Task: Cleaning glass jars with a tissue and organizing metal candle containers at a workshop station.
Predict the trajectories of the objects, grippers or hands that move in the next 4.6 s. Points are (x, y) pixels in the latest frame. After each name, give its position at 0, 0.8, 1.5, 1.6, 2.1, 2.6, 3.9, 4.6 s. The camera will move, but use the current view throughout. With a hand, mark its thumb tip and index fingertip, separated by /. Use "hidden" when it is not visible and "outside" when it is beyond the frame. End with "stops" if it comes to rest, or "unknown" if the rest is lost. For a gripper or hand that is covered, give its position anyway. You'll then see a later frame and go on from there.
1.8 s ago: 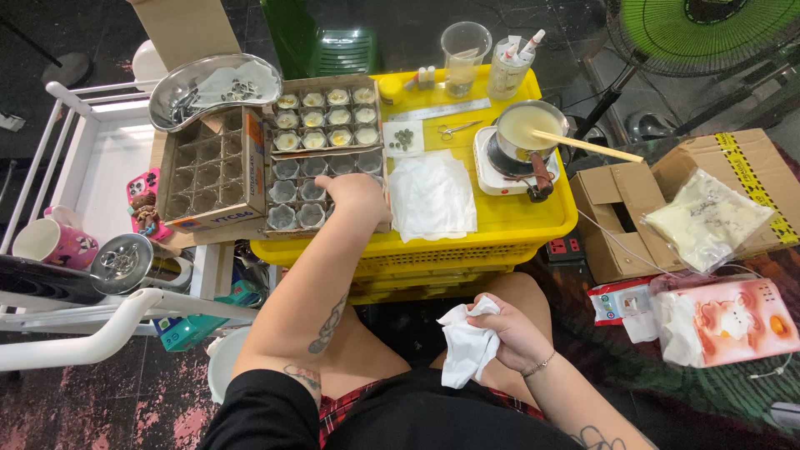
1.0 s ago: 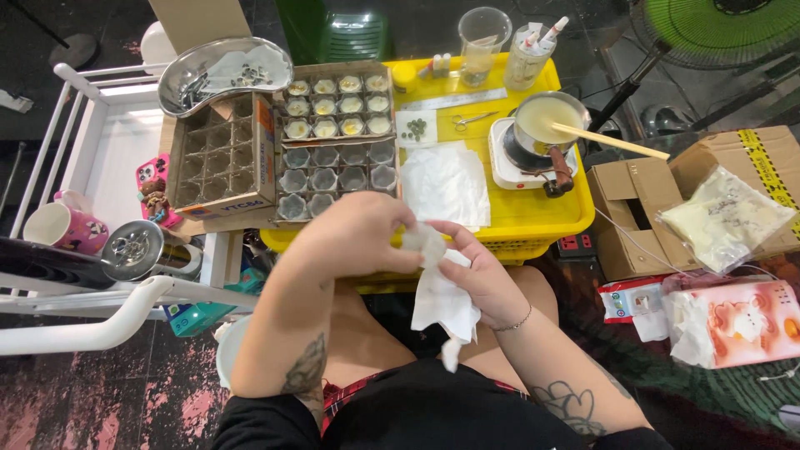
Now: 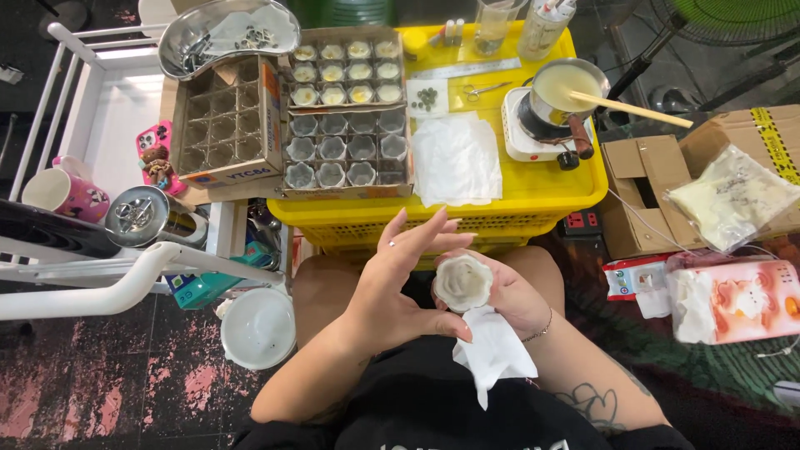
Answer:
small scalloped glass jar: (462, 283) (459, 188) (488, 149) (491, 144) (504, 126) (503, 147) (475, 244) (478, 250)
crumpled white tissue: (492, 350) (506, 313) (536, 311) (532, 308) (525, 304) (557, 269) (498, 343) (482, 321)
left hand: (466, 345)/(439, 210) (474, 196)/(423, 135) (551, 105)/(475, 78) (549, 107)/(472, 83) (530, 106)/(468, 103) (522, 179)/(467, 98) (477, 263)/(471, 222) (476, 254)/(474, 233)
right hand: (494, 281)/(440, 261) (509, 264)/(496, 269) (533, 270)/(518, 273) (527, 271)/(514, 273) (524, 261)/(511, 262) (580, 225)/(572, 232) (523, 317)/(536, 324) (489, 316)/(502, 312)

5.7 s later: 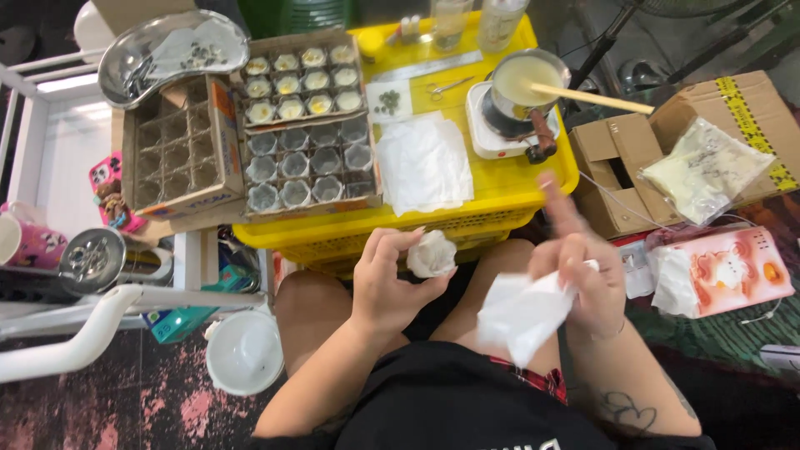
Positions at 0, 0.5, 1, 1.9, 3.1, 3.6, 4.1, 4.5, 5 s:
small scalloped glass jar: (431, 254) (429, 247) (431, 242) (435, 249) (439, 297) (433, 296) (424, 291) (416, 287) (417, 266)
crumpled white tissue: (524, 314) (543, 193) (531, 194) (563, 192) (498, 379) (459, 372) (519, 402) (534, 237) (518, 171)
left hand: (448, 268)/(418, 233) (446, 259)/(421, 225) (448, 255)/(422, 221) (448, 268)/(429, 224) (443, 313)/(431, 290) (434, 306)/(420, 286) (436, 306)/(401, 276) (429, 314)/(397, 267) (428, 292)/(385, 242)
right hand: (577, 262)/(575, 285) (522, 187)/(553, 166) (523, 164)/(543, 161) (589, 157)/(598, 176) (499, 313)/(498, 286) (468, 339)/(460, 303) (531, 330)/(523, 286) (570, 192)/(584, 188) (528, 128)/(542, 111)

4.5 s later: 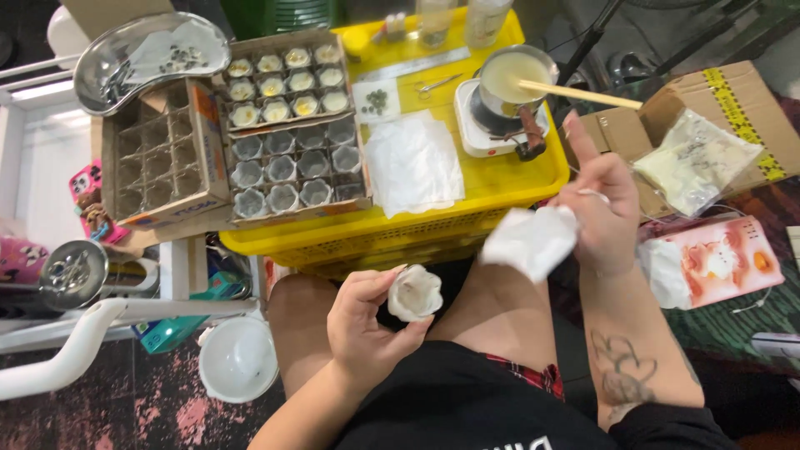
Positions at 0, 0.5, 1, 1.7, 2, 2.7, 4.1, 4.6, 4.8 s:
small scalloped glass jar: (414, 294) (415, 272) (416, 265) (435, 280) (435, 305) (432, 316) (434, 321) (426, 312) (424, 304)
crumpled white tissue: (531, 240) (514, 173) (515, 179) (544, 334) (513, 397) (481, 393) (506, 403) (451, 386) (451, 390)
left hand: (427, 320)/(394, 274) (426, 298)/(382, 248) (429, 294)/(372, 239) (434, 313)/(399, 248) (434, 342)/(399, 270) (431, 353)/(392, 288) (416, 330)/(414, 273) (416, 328)/(400, 281) (411, 325)/(393, 279)
right hand: (567, 194)/(580, 190) (522, 129)/(536, 112) (531, 148)/(537, 102) (553, 256)/(559, 182) (506, 322)/(481, 245) (488, 338)/(469, 266) (507, 332)/(478, 254) (478, 346)/(465, 288) (479, 357)/(468, 310)

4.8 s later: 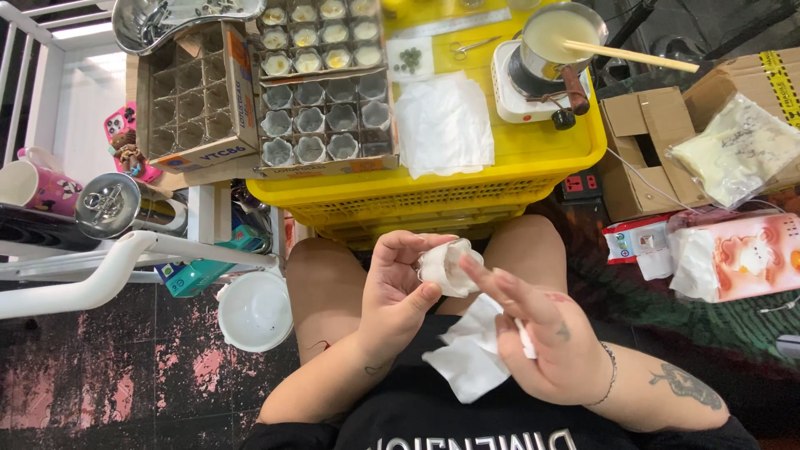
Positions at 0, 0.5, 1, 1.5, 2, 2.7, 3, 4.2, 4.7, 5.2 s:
small scalloped glass jar: (450, 267) (457, 260) (476, 251) (478, 242) (484, 238) (468, 284) (473, 296) (469, 295) (460, 285) (464, 279)
crumpled white tissue: (475, 350) (575, 241) (549, 152) (541, 154) (580, 264) (529, 359) (528, 355) (530, 334) (530, 345) (530, 329)
left hand: (435, 286)/(421, 240) (438, 274)/(431, 234) (457, 258)/(457, 222) (459, 248)/(461, 213) (455, 230)/(469, 207) (441, 282)/(440, 204) (458, 313)/(433, 204) (443, 289)/(475, 208) (431, 264)/(490, 214) (449, 254)/(477, 217)
right hand: (503, 323)/(502, 268) (603, 167)/(623, 146) (564, 110)/(583, 70) (568, 126)/(578, 69) (630, 193)/(667, 120) (538, 290)/(524, 215) (534, 286)/(526, 216) (523, 259)/(498, 212) (520, 267)/(494, 230) (522, 253)/(497, 221)

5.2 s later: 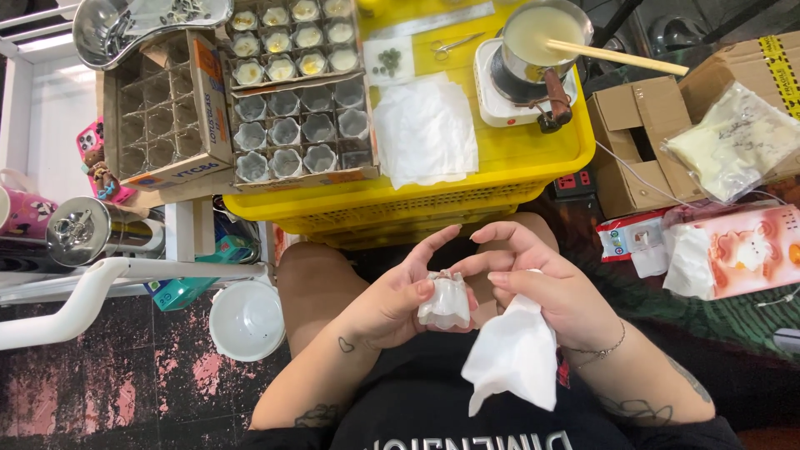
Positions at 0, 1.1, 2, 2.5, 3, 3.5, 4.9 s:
small scalloped glass jar: (444, 301) (442, 290) (435, 266) (416, 254) (406, 244) (398, 241) (426, 271)
crumpled white tissue: (512, 355) (472, 354) (517, 356) (550, 152) (538, 150) (536, 156) (553, 176)
left hand: (423, 280)/(458, 231) (418, 266)/(435, 227) (409, 243)/(421, 216) (390, 231)/(401, 209) (379, 221)/(394, 203) (368, 220)/(387, 203) (398, 244)/(430, 213)
right hand: (502, 273)/(476, 239) (493, 295)/(482, 256) (520, 275)/(496, 219) (586, 109)/(605, 41) (558, 109)/(563, 52) (575, 119)/(566, 68) (613, 132)/(639, 69)

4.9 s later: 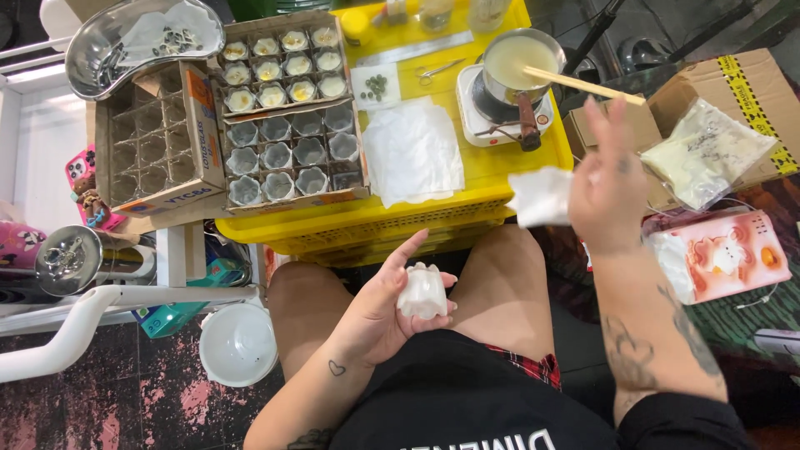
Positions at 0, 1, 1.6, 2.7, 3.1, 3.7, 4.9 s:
small scalloped glass jar: (422, 292) (438, 316) (435, 312) (415, 294) (413, 291) (414, 281) (390, 290)
crumpled white tissue: (541, 198) (497, 384) (488, 388) (551, 313) (527, 171) (531, 175) (536, 179)
left hand: (395, 268)/(424, 235) (426, 295)/(425, 248) (422, 291)/(414, 244) (398, 269)/(404, 239) (398, 266)/(407, 236) (395, 253)/(411, 232) (346, 298)/(392, 275)
right hand: (595, 155)/(615, 98) (491, 320)/(459, 265) (485, 324)/(464, 268) (569, 241)/(579, 168) (548, 133)/(559, 62) (560, 142)/(556, 83) (568, 140)/(565, 123)

